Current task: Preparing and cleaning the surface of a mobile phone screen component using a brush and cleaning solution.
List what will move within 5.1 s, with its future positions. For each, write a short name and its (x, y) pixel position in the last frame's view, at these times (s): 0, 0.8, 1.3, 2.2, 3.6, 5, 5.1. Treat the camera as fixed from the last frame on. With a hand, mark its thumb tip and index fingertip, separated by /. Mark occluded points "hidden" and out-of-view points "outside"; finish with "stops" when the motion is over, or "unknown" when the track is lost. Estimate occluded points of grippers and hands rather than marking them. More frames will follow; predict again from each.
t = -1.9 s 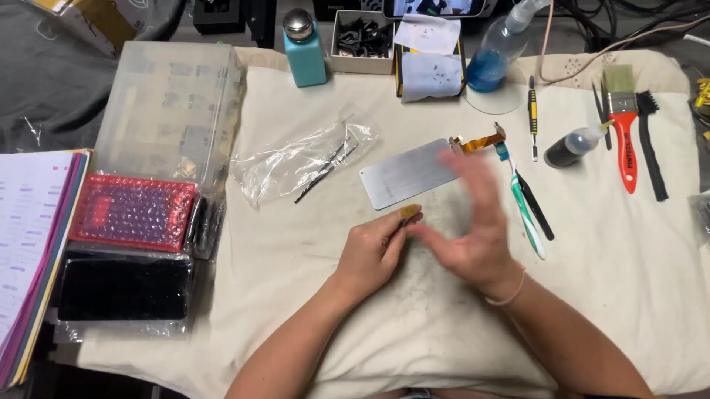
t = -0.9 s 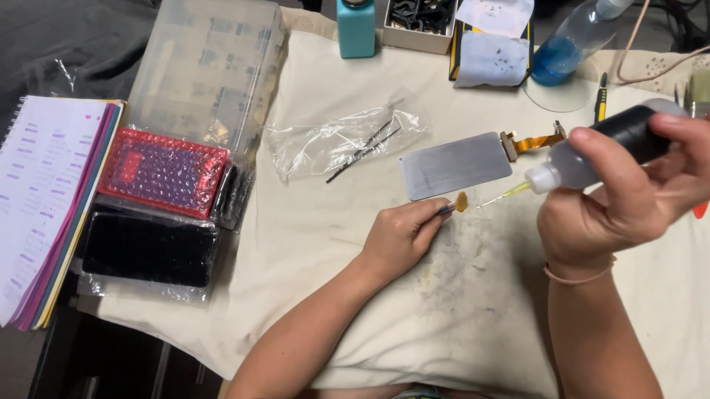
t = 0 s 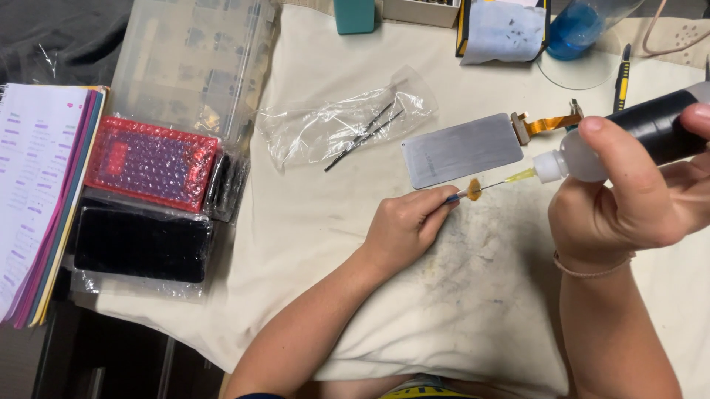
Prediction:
blue double-ended brush: (448, 201) (449, 200) (450, 200) (447, 199) (503, 193) (637, 176) (658, 131)
needle-tip squeeze bottle: (627, 140) (639, 134) (637, 138) (685, 152) (691, 155) stops
phone screen with flex cable: (463, 151) (463, 151) (463, 151) (463, 151) (463, 151) (474, 171) (474, 172)
clear plastic bag: (344, 125) (344, 125) (344, 125) (344, 125) (337, 98) (336, 89) (336, 89)
dark metal tweezers: (362, 140) (362, 140) (362, 140) (362, 140) (353, 118) (342, 124) (342, 124)
left hand: (447, 203)/(456, 195) (448, 204)/(457, 197) (448, 203)/(457, 197) (452, 205)/(456, 195) (404, 144)/(387, 135) (451, 195)/(475, 161) (449, 195)/(475, 162)
right hand: (627, 135)/(592, 122) (637, 119)/(611, 111) (631, 131)/(602, 116) (642, 150)/(688, 133) (492, 184)/(497, 166) (599, 115)/(609, 112) (613, 109)/(593, 113)

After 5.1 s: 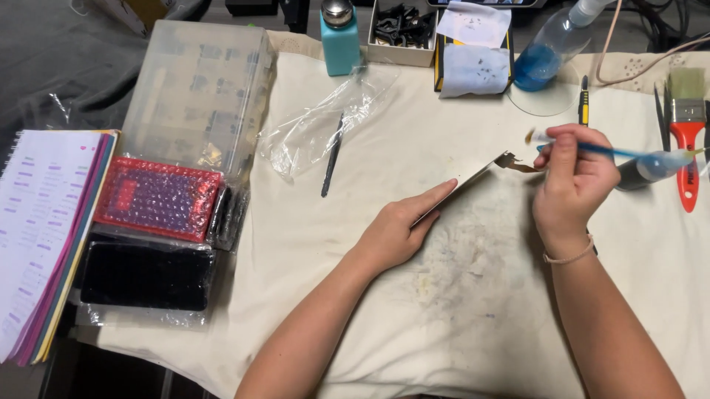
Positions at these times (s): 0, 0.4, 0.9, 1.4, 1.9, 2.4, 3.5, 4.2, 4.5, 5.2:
blue double-ended brush: (608, 151) (614, 133) (591, 134) (581, 127) (553, 142) (520, 176) (477, 213) (467, 228) (464, 232) (460, 235)
left hand: (434, 215)/(454, 184) (430, 219)/(456, 188) (429, 222)/(455, 187) (434, 215)/(458, 187) (434, 214)/(458, 184) (432, 215)/(456, 183) (435, 217)/(453, 190) (421, 228)/(450, 192) (436, 228)/(451, 194) (433, 226)/(453, 183)
right hand: (568, 133)/(553, 138) (533, 140)/(525, 152) (517, 143)/(512, 153) (515, 139)/(510, 150) (493, 154)/(492, 162) (463, 176)/(462, 182) (434, 212)/(438, 214) (427, 224)/(429, 219) (421, 233)/(422, 231) (419, 231)/(420, 230)

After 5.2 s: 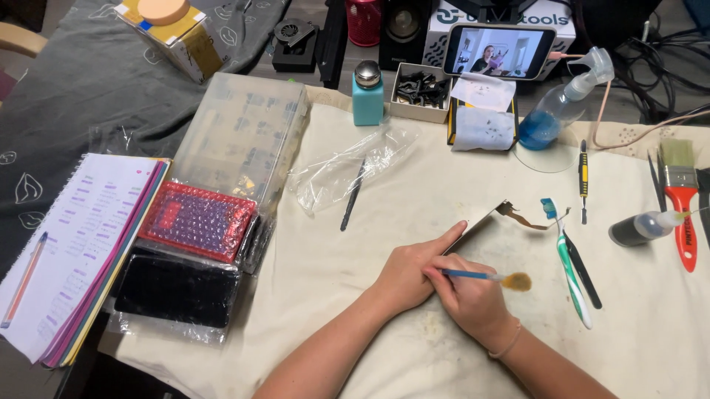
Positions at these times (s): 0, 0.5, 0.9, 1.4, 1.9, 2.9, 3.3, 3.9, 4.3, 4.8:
blue double-ended brush: (468, 275) (474, 266) (466, 274) (482, 258) (492, 248) (487, 256) (496, 257) (510, 234) (523, 222) (527, 217)
left hand: (443, 265)/(463, 227) (434, 268)/(466, 236) (445, 267)/(463, 231) (443, 264)/(470, 240) (444, 261)/(472, 232) (446, 262)/(472, 232) (444, 260)/(468, 230) (444, 262)/(471, 230) (442, 261)/(468, 228) (441, 261)/(467, 226)
right hand: (431, 268)/(431, 267) (439, 264)/(435, 263) (430, 269)/(430, 266) (440, 258)/(440, 257) (449, 247)/(451, 251) (443, 252)/(444, 252) (448, 257)/(440, 251) (458, 245)/(452, 239) (470, 232)/(467, 229) (470, 230)/(466, 229)

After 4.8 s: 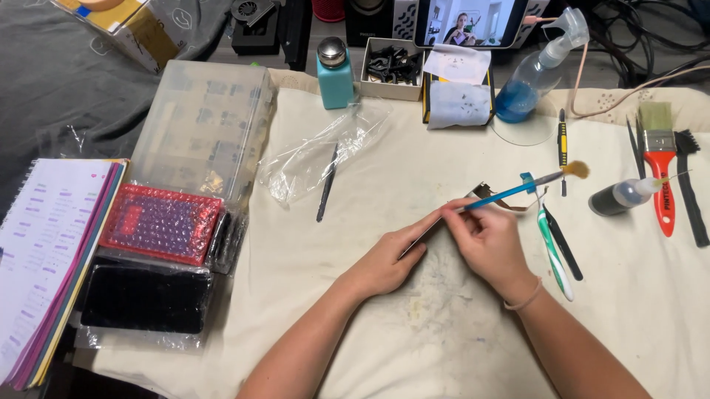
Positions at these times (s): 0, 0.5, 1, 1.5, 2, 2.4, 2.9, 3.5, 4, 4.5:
blue double-ended brush: (505, 194) (536, 178) (548, 184) (558, 172) (535, 194) (516, 203) (497, 213) (479, 232) (466, 246) (453, 258)
right hand: (448, 211)/(445, 210) (472, 191)/(470, 192) (481, 186)/(478, 185) (489, 182)/(485, 184) (471, 195)/(471, 194) (458, 202)/(456, 205) (448, 215)/(444, 217) (428, 232)/(426, 232) (419, 244)/(417, 243) (414, 251)/(413, 251)

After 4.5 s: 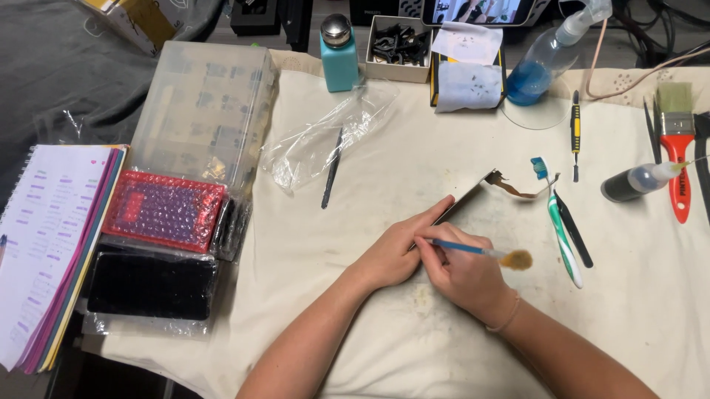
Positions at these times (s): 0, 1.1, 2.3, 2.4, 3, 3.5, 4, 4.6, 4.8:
blue double-ended brush: (460, 247) (450, 260) (472, 236) (482, 226) (492, 224) (509, 206) (521, 201) (541, 181) (553, 176)
right hand: (421, 239)/(420, 239) (418, 245)/(416, 245) (428, 229)/(424, 228) (435, 221)/(432, 220) (440, 216)/(438, 216) (459, 199)/(456, 198) (465, 194)/(459, 193) (482, 181)/(478, 182) (492, 175)/(487, 176)

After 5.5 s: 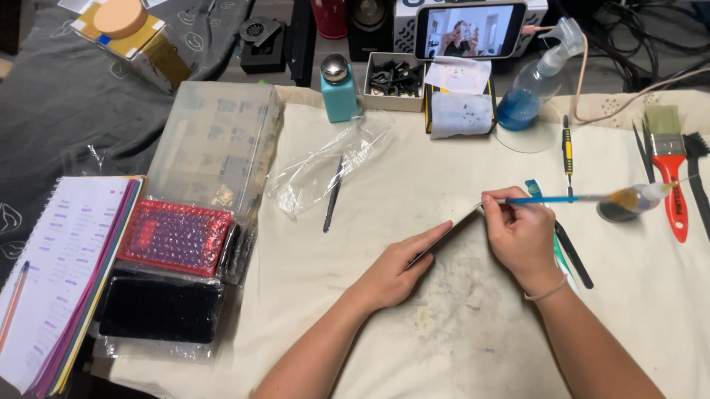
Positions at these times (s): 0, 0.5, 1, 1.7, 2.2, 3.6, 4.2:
blue double-ended brush: (546, 199) (520, 218) (487, 252) (460, 290) (460, 286) (549, 265) (529, 314)
phone screen with flex cable: (447, 234) (447, 232) (445, 232) (447, 230) (447, 230) (416, 279) (415, 281)
left hand: (426, 255)/(452, 222) (427, 254)/(448, 218) (429, 254)/(451, 225) (416, 263)/(440, 212) (411, 266)/(412, 258) (402, 341)/(441, 239) (402, 327)/(439, 246)
right hand: (489, 197)/(485, 197) (465, 211)/(460, 212) (436, 239)/(433, 241) (412, 263)/(407, 263) (416, 258)/(408, 256) (447, 249)/(449, 247) (431, 276)/(432, 274)

